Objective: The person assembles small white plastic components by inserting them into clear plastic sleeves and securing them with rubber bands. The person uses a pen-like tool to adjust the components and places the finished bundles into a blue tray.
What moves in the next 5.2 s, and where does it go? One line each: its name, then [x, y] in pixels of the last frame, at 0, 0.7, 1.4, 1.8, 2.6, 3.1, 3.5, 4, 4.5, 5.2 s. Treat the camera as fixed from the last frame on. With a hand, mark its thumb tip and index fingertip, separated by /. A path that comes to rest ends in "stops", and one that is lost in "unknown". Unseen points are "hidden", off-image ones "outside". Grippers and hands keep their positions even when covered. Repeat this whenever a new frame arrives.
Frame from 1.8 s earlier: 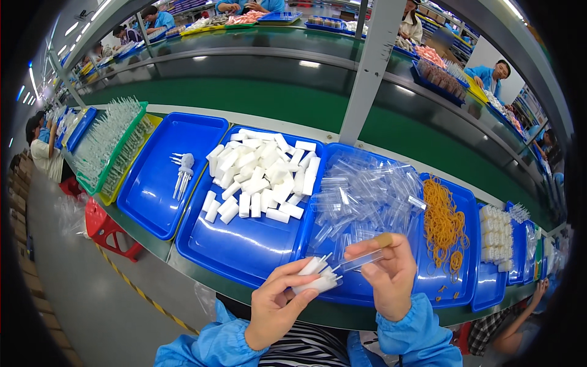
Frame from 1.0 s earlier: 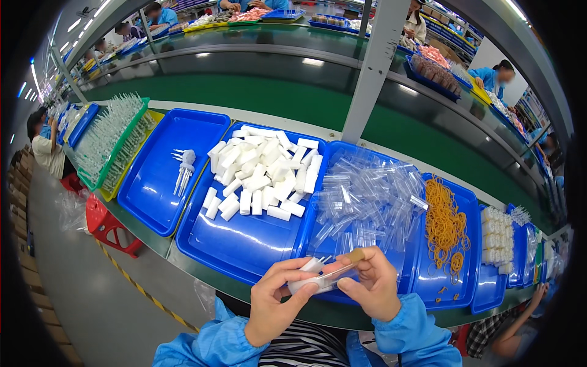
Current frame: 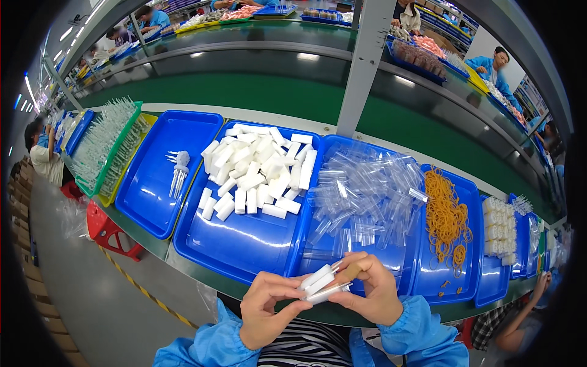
bundle of white plastic components: [320, 284] [303, 278] [309, 277] [310, 278] [308, 277] [310, 274] [309, 268] [323, 280] [325, 286] [303, 275]
clear plastic sleeve: hidden hidden [355, 244] [348, 260] [341, 273] [344, 271] [332, 267] [328, 287] [328, 294] hidden
left hand: [309, 304]/[300, 288] [296, 295]/[302, 275] [304, 293]/[305, 275] [308, 295]/[309, 277] [310, 291]/[309, 278] [313, 292]/[316, 276] [311, 286]/[311, 264] [308, 302]/[301, 287] [317, 308]/[321, 281] [300, 289]/[299, 272]
right hand: [331, 298]/[341, 275] [354, 256]/[341, 244] [346, 259]/[354, 224] [331, 272]/[338, 252] [321, 284]/[337, 265] [326, 280]/[338, 264] [336, 269]/[339, 253] [345, 281]/[356, 255] [342, 301]/[344, 275] [350, 254]/[342, 238]

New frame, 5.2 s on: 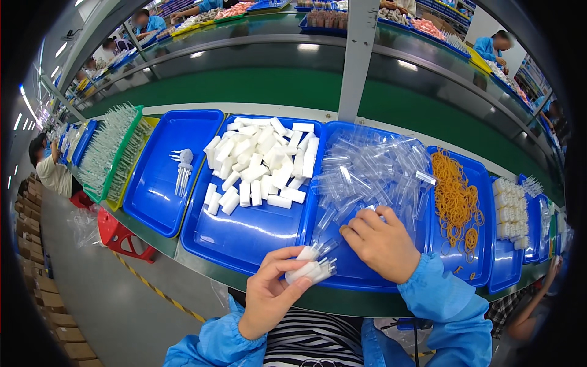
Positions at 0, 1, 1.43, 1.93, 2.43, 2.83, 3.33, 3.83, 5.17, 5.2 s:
bundle of white plastic components: [310, 266] [314, 268] [320, 267] [334, 254] [343, 264] [334, 264] [297, 257] [320, 264] [326, 249] [330, 250]
clear plastic sleeve: hidden [346, 272] [342, 267] [343, 253] hidden hidden hidden hidden hidden hidden
clear plastic sleeve: hidden hidden hidden hidden hidden hidden hidden [353, 253] [335, 251] [338, 251]
left hand: [308, 280]/[306, 263] [317, 280]/[317, 266] [321, 281]/[322, 261] [348, 292]/[329, 245] [330, 282]/[324, 254] [327, 283]/[320, 248] [288, 269]/[286, 247] [318, 280]/[319, 262] [341, 285]/[323, 240] [346, 289]/[325, 240]
right hand: [359, 242]/[349, 226] [339, 279]/[354, 259] [338, 275]/[345, 250] [329, 275]/[353, 219] [342, 284]/[348, 243] [336, 281]/[343, 243] [337, 262]/[325, 246] [349, 259]/[354, 232] [333, 271]/[351, 221] [331, 273]/[350, 221]

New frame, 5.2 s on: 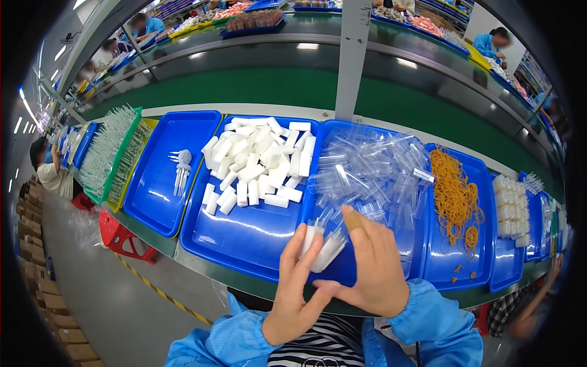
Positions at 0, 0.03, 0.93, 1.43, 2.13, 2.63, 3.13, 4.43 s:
bundle of white plastic components: [322, 248] [326, 249] [336, 301] [326, 284] [329, 283] [327, 272] [348, 277] [351, 287]
orange rubber band: hidden hidden hidden [468, 236] [448, 255] [371, 275] [357, 281] hidden
orange rubber band: hidden hidden hidden hidden hidden [363, 290] hidden [358, 251]
left hand: [338, 285]/[319, 239] [342, 288]/[321, 239] [336, 296]/[349, 288] [344, 300]/[343, 274] [364, 292]/[353, 280] [358, 283]/[349, 276] [365, 288]/[367, 260] [377, 296]/[368, 268]
right hand: [329, 270]/[346, 220] [327, 272]/[346, 219] [335, 314]/[332, 269] [458, 250]/[461, 249] [435, 261]/[438, 259] [377, 281]/[378, 259] [339, 312]/[344, 258] [363, 257]/[376, 200]

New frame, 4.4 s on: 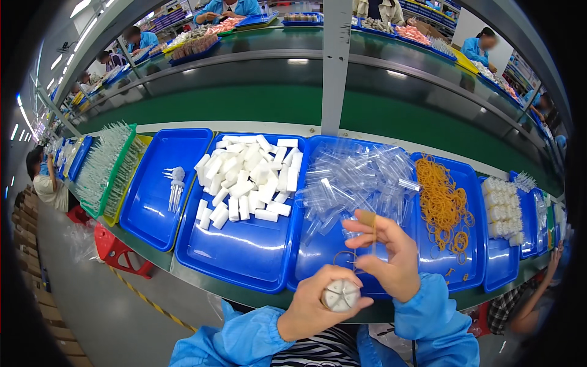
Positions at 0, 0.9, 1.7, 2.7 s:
orange rubber band: hidden [342, 284] [340, 297] [344, 304]
left hand: [366, 302]/[355, 276] [335, 313]/[329, 259] [331, 300]/[336, 272] [332, 299]/[350, 284]
right hand: [350, 266]/[361, 211] [349, 313]/[354, 254] [334, 316]/[339, 273] [345, 320]/[337, 278]

